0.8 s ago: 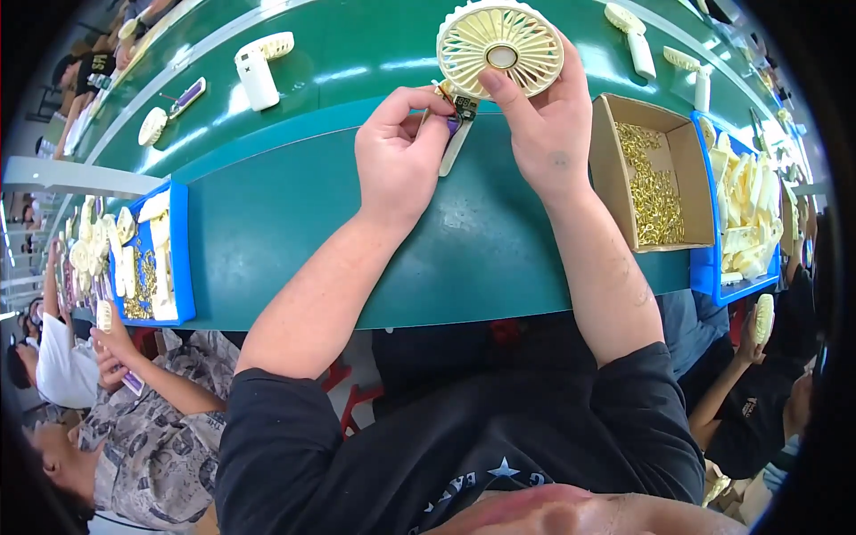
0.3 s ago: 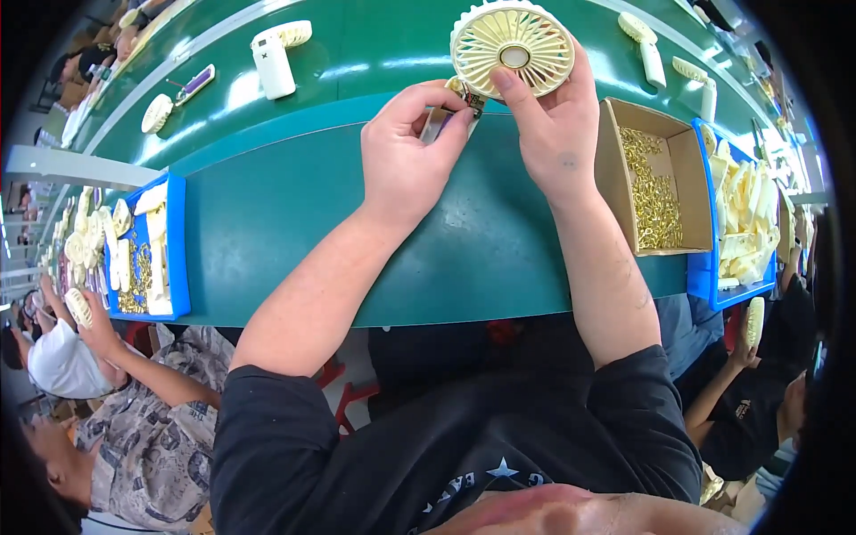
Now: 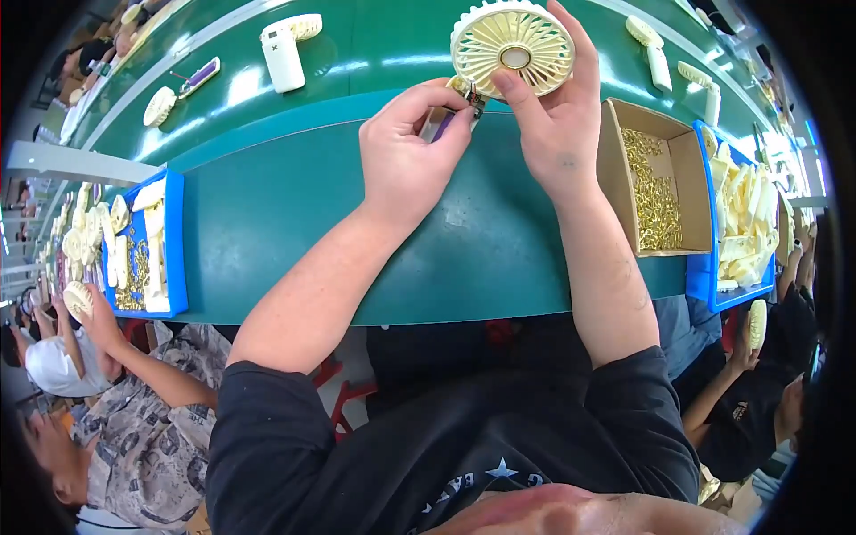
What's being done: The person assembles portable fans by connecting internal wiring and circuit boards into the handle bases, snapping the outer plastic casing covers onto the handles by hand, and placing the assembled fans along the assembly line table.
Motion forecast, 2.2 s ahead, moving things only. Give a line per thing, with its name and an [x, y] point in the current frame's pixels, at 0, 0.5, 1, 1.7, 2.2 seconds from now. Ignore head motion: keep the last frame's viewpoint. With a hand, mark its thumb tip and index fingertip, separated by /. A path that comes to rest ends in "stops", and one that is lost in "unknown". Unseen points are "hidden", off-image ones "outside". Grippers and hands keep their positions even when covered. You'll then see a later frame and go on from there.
cream portable fan with open handle and purple battery: [496, 72] [496, 70] [497, 74] [482, 72] [439, 62]
left hand: [471, 115]/[465, 105] [467, 113]/[462, 104] [478, 124]/[473, 114] [472, 103]/[481, 88] [439, 87]/[444, 72]
right hand: [512, 67]/outside [499, 65]/[541, 8] [501, 72]/[529, 20] [503, 79]/[523, 40] [462, 110]/[458, 102]

